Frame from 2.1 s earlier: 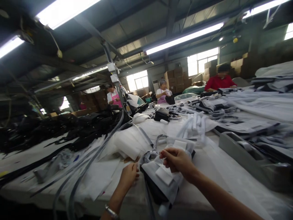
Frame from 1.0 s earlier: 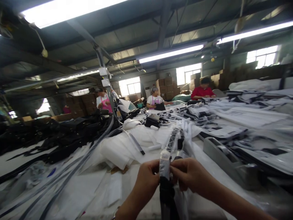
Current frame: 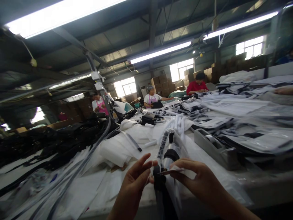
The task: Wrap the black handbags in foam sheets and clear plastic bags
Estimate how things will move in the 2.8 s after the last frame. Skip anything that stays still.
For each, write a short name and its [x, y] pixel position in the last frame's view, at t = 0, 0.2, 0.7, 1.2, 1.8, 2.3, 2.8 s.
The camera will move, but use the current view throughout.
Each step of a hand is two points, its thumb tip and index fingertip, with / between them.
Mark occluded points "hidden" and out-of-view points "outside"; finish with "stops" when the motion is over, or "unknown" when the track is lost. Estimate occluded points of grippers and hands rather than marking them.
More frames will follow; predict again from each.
small hang tag with string: [173, 171] [165, 164] [157, 167] [159, 166] [157, 168] [157, 173] [159, 175]
left hand: [150, 169]/[149, 156] [157, 171]/[152, 155] [157, 173]/[151, 152] [156, 184]/[163, 173] [148, 173]/[151, 160] [149, 174]/[154, 162] [151, 180]/[152, 166]
right hand: [170, 173]/[170, 174] [165, 167]/[163, 168] [158, 174]/[160, 184] [167, 171]/[159, 167] [172, 160]/[166, 157] [165, 177]/[158, 176] [162, 170]/[161, 169]

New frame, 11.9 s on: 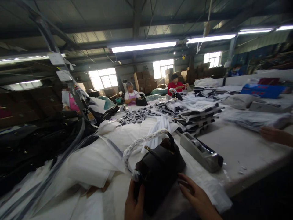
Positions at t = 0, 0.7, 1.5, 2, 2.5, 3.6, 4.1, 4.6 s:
black handbag with plastic-covered handle: [159, 171] [161, 172] [166, 164] hidden hidden [165, 167] [164, 169] [165, 170]
small clear plastic sleeve: hidden hidden outside [94, 209] [123, 212] outside outside outside
left hand: [140, 184]/[134, 176] [143, 219]/[145, 211] outside [96, 219]/[92, 216] [126, 204]/[125, 196] outside outside outside

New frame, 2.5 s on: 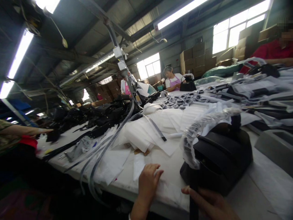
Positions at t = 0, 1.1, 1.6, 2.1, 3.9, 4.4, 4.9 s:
black handbag with plastic-covered handle: hidden [218, 161] [218, 163] [218, 164] [222, 157] [224, 158] [226, 158]
small clear plastic sleeve: [159, 177] [179, 210] [176, 219] outside [199, 190] [197, 187] [195, 184]
left hand: [162, 173]/[161, 167] [184, 205]/[180, 200] outside/[171, 212] outside/[174, 215] [191, 176]/[196, 182] unknown

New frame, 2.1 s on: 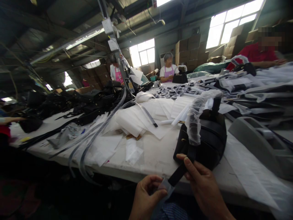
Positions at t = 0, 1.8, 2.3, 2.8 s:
black handbag with plastic-covered handle: [202, 141] [206, 136] [207, 136] [209, 137]
small clear plastic sleeve: [166, 188] [184, 162] [183, 160] [182, 158]
left hand: [167, 192]/[162, 183] [179, 152]/[182, 157] unknown
right hand: [183, 160]/[178, 156] [183, 154]/[183, 162] unknown

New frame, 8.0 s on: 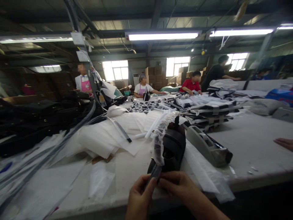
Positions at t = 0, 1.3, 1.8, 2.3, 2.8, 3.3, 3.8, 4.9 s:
black handbag with plastic-covered handle: [170, 150] [171, 151] [173, 153] [168, 157] [171, 160] [158, 157] [162, 154] [167, 152]
small clear plastic sleeve: [155, 174] [157, 177] [159, 177] [157, 174] [195, 177] hidden hidden hidden
right hand: [157, 178]/[156, 185] [154, 175]/[150, 178] [160, 186]/[146, 179] [182, 140]/[174, 142] [160, 87]/[161, 94] [158, 105]/[157, 105] [151, 181]/[152, 190] [150, 180]/[148, 191]

